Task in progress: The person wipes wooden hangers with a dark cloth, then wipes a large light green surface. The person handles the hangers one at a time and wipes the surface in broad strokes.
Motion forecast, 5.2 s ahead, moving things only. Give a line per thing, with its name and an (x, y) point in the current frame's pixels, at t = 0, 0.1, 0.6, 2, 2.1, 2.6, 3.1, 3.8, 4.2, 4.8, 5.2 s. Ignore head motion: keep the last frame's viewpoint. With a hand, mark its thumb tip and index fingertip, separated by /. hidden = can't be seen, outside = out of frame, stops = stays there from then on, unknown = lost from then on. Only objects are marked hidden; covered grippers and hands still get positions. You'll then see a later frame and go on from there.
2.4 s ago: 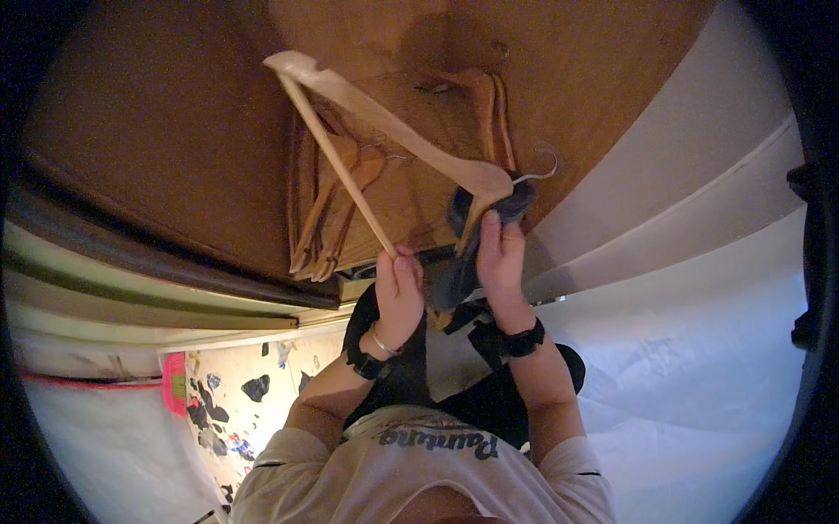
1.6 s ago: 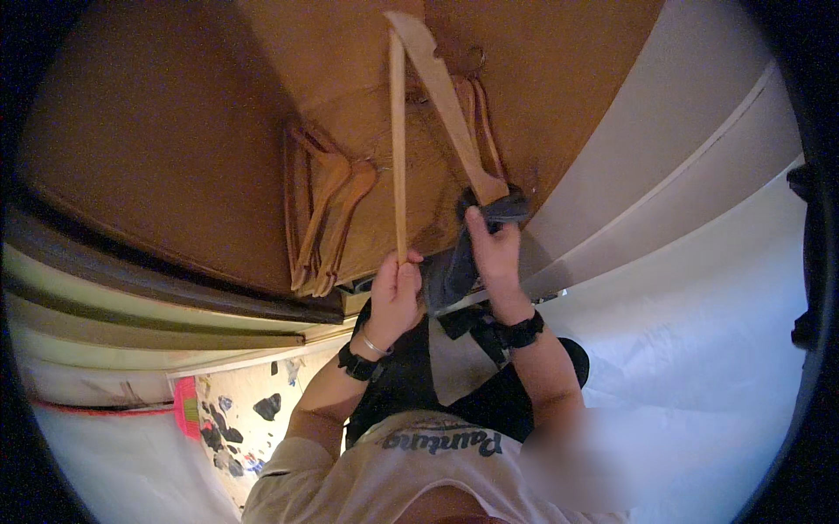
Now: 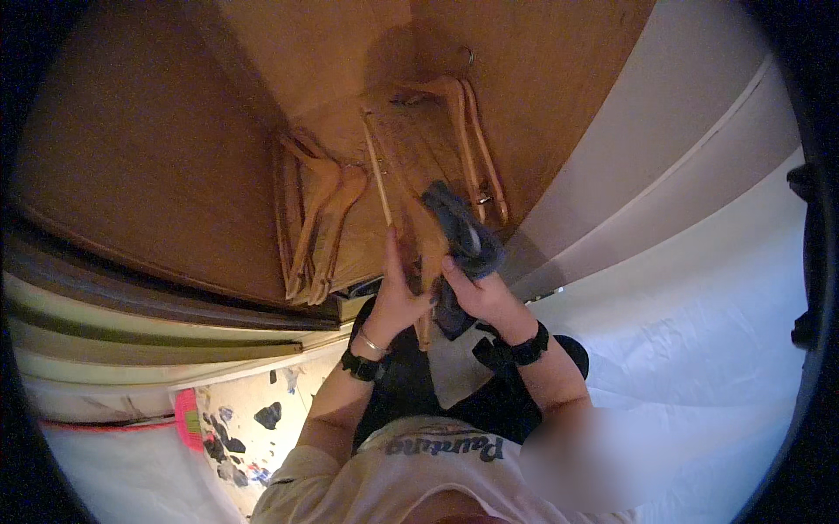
dark gray cloth: (464, 242) (464, 243) (475, 251) (412, 259) (404, 259) (418, 230) (389, 219) (409, 157) (369, 167) (384, 183) (447, 154)
wooden hanger: (425, 236) (423, 229) (432, 139) (420, 118) stops
wooden hanger: (323, 174) (323, 174) (323, 174) (320, 176) (320, 177) (324, 157) (402, 166) (386, 184) (364, 208) (335, 254) (336, 254)
left hand: (436, 287)/(387, 225) (437, 279)/(391, 220) (449, 173)/(417, 162) (327, 240)/(302, 231) (322, 241)/(302, 239) (323, 241)/(312, 236) (405, 282)/(392, 264) (407, 288)/(402, 268) (385, 286)/(391, 284) (346, 266)/(365, 268) (335, 272)/(359, 258)
right hand: (444, 264)/(439, 233) (440, 264)/(435, 234) (462, 266)/(474, 249) (408, 265)/(413, 233) (406, 274)/(407, 239) (424, 239)/(427, 223) (408, 200)/(399, 194) (385, 186)/(387, 123) (363, 179)/(359, 156) (340, 227)/(350, 218) (365, 193)/(378, 186)

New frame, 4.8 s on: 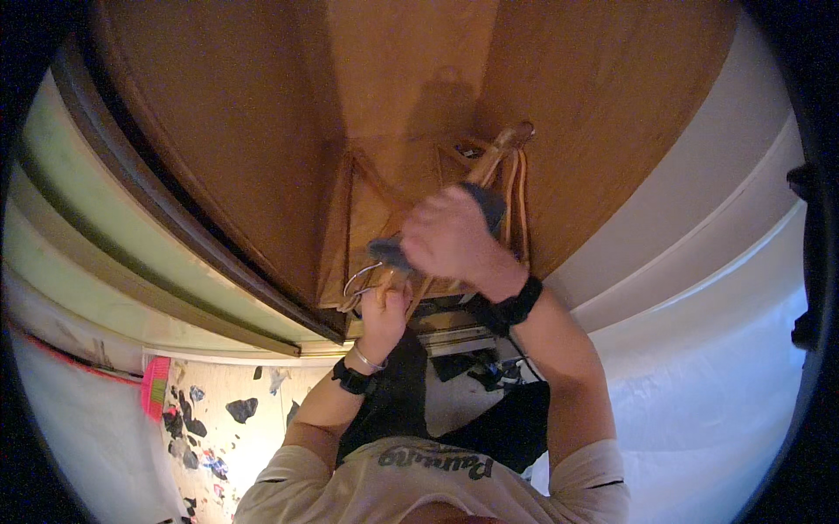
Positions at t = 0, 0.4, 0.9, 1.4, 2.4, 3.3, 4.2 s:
dark gray cloth: (452, 220) (506, 210) (484, 166) (491, 147) (472, 210) (405, 279) (467, 190)
wooden hanger: (400, 269) (397, 270) (385, 276) (376, 270) (401, 245) (468, 243) (463, 235)
left hand: (394, 284)/(406, 290) (381, 287)/(400, 280) (366, 288)/(394, 289) (339, 288)/(389, 301) (361, 255)/(414, 275) (416, 279)/(440, 274) (462, 277)/(455, 234)
right hand: (406, 247)/(415, 242) (432, 224)/(441, 222) (488, 146)/(491, 142) (501, 160)/(508, 135) (478, 225)/(480, 210) (432, 283)/(428, 258) (472, 242)/(485, 214)

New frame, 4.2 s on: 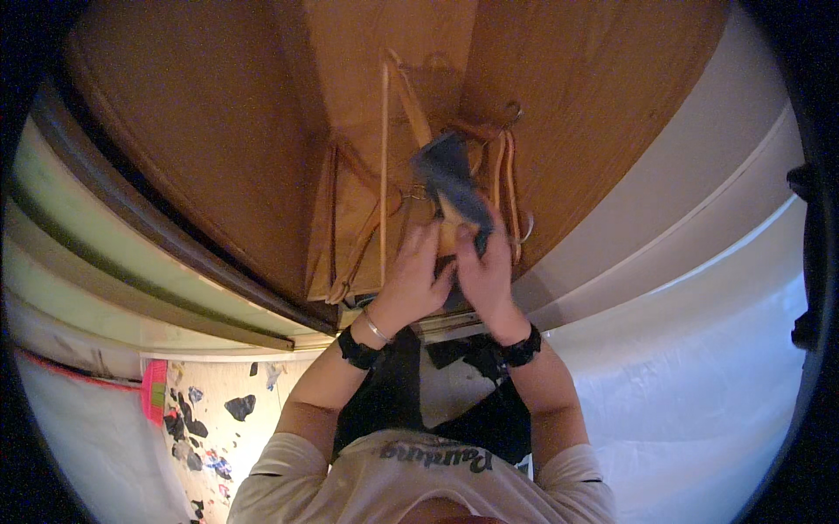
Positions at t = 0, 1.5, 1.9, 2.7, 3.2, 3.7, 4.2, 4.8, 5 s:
dark gray cloth: (451, 177) (443, 226) (425, 209) (474, 191) (486, 233) (462, 181) (432, 154) (393, 253) (407, 269)
wooden hanger: (448, 223) (504, 163) (474, 141) (506, 159) (477, 167) (447, 176) (433, 172) (366, 138) (360, 140)
left hand: (449, 264)/(441, 221) (393, 262)/(414, 269) (385, 250)/(415, 255) (406, 258)/(424, 270) (434, 278)/(432, 286) (421, 279)/(459, 299) (392, 277)/(448, 309) (369, 249)/(421, 239) (369, 245)/(417, 235)
right hand: (457, 229)/(470, 201) (452, 256)/(455, 215) (434, 254)/(437, 218) (487, 225)/(496, 209) (510, 211)/(511, 196) (453, 218)/(467, 178) (426, 202)/(435, 161) (396, 309)/(382, 274) (414, 326)/(400, 302)

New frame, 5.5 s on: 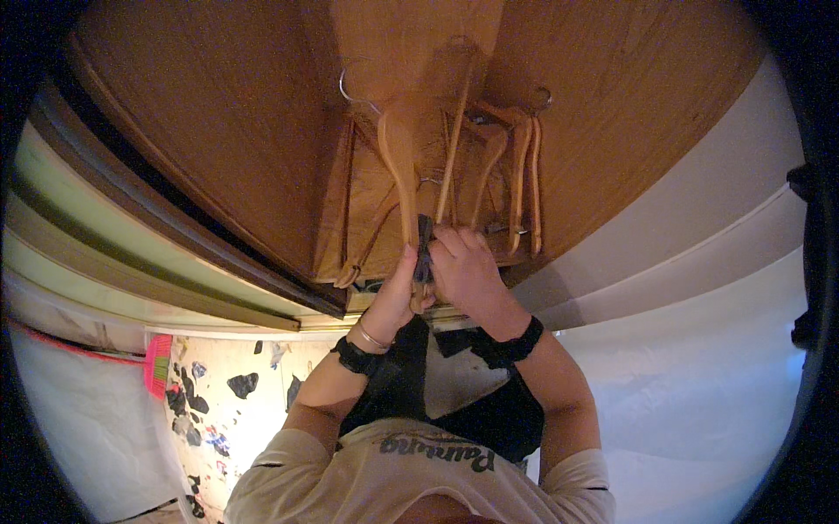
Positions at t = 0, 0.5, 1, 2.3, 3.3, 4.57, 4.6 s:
dark gray cloth: (423, 249) (449, 269) (458, 266) (457, 224) (512, 265) (355, 228) (356, 225)
wooden hanger: (399, 134) (499, 169) (485, 161) (472, 137) (491, 133) (509, 137) (509, 137)
wooden hanger: (396, 191) (396, 191) (397, 179) (324, 155) stops
wooden hanger: hidden hidden (395, 184) (311, 159) stops
left hand: (401, 243)/(436, 253) (445, 267)/(429, 240) (378, 238)/(364, 230) (434, 254)/(420, 224) (496, 247)/(480, 221) (348, 262)/(342, 249) (347, 261)/(342, 248)
right hand: (438, 265)/(437, 253) (427, 264)/(440, 245) (450, 259)/(460, 251) (446, 226)/(463, 220) (502, 259)/(516, 251) (345, 236)/(347, 220) (347, 234)/(349, 220)

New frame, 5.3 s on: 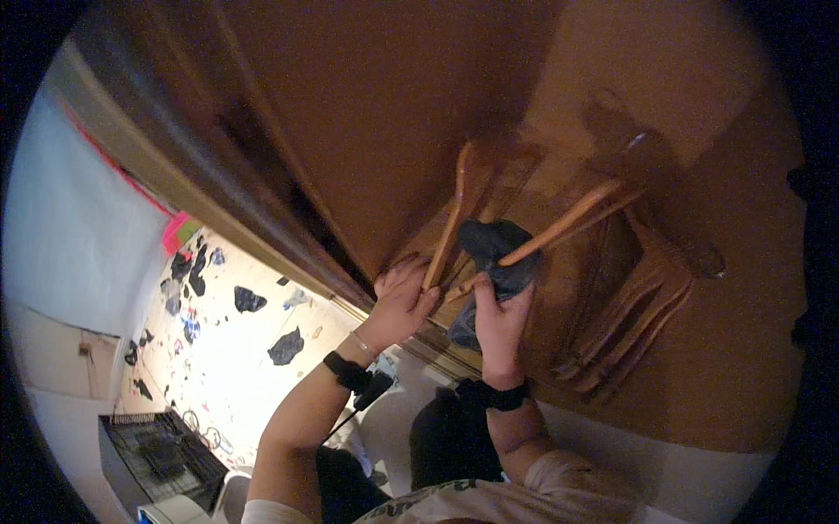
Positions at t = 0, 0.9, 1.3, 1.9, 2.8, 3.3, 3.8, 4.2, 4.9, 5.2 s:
dark gray cloth: (498, 255) (265, 375) (216, 390) (227, 379) (223, 377) (245, 357) (257, 324) (258, 378) (268, 383) (287, 385)
wooden hanger: (603, 199) (189, 341) (132, 334) (164, 300) (166, 322) (210, 318) (236, 321) (247, 362) (174, 358) (163, 383)
wooden hanger: (472, 168) (458, 215) stops
left hand: (432, 295)/(428, 265) (314, 377)/(322, 356) (261, 386)/(259, 368) (274, 389)/(268, 391) (274, 392)/(249, 380) (307, 408)/(288, 392) (302, 409)/(279, 388) (286, 395)/(257, 382) (223, 377)/(239, 368) (204, 388)/(218, 381)
right hand: (474, 276)/(494, 253) (272, 409)/(274, 381) (256, 427)/(227, 405) (252, 395)/(250, 392) (265, 411)/(241, 379) (260, 372)/(238, 337) (268, 345)/(257, 327) (268, 380)/(266, 379) (280, 394)/(273, 386) (278, 384)/(282, 375)

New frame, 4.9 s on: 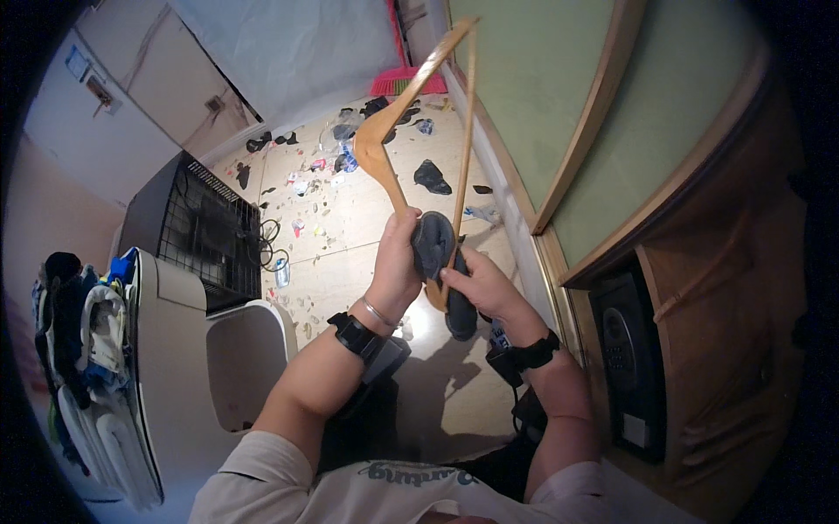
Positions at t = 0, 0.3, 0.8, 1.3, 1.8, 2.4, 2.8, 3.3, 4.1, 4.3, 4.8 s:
dark gray cloth: (438, 252) (455, 269) (445, 282) (498, 210) (494, 221) (576, 188) (566, 258) (568, 261) (549, 242) (565, 236) (521, 252)
wooden hanger: (375, 141) (330, 153) (362, 142) (411, 176) (401, 198) (401, 200) (434, 218) (450, 221) (395, 182) (394, 181) (439, 209)
left hand: (398, 207)/(421, 214) (359, 201)/(383, 207) (387, 211)/(412, 223) (419, 244)/(433, 268) (397, 207)/(405, 226) (405, 214)/(397, 213) (429, 226)/(411, 229) (442, 229)/(422, 232) (393, 194)/(384, 205) (386, 191)/(378, 205) (437, 224)/(418, 232)
right hand: (442, 271)/(437, 259) (450, 260)/(456, 257) (442, 275)/(442, 269) (517, 187)/(506, 190) (518, 205)/(508, 214) (572, 196)/(592, 177) (498, 224)/(511, 227) (515, 214)/(518, 223) (588, 206)/(579, 213) (612, 203)/(605, 211) (459, 220)/(469, 199)

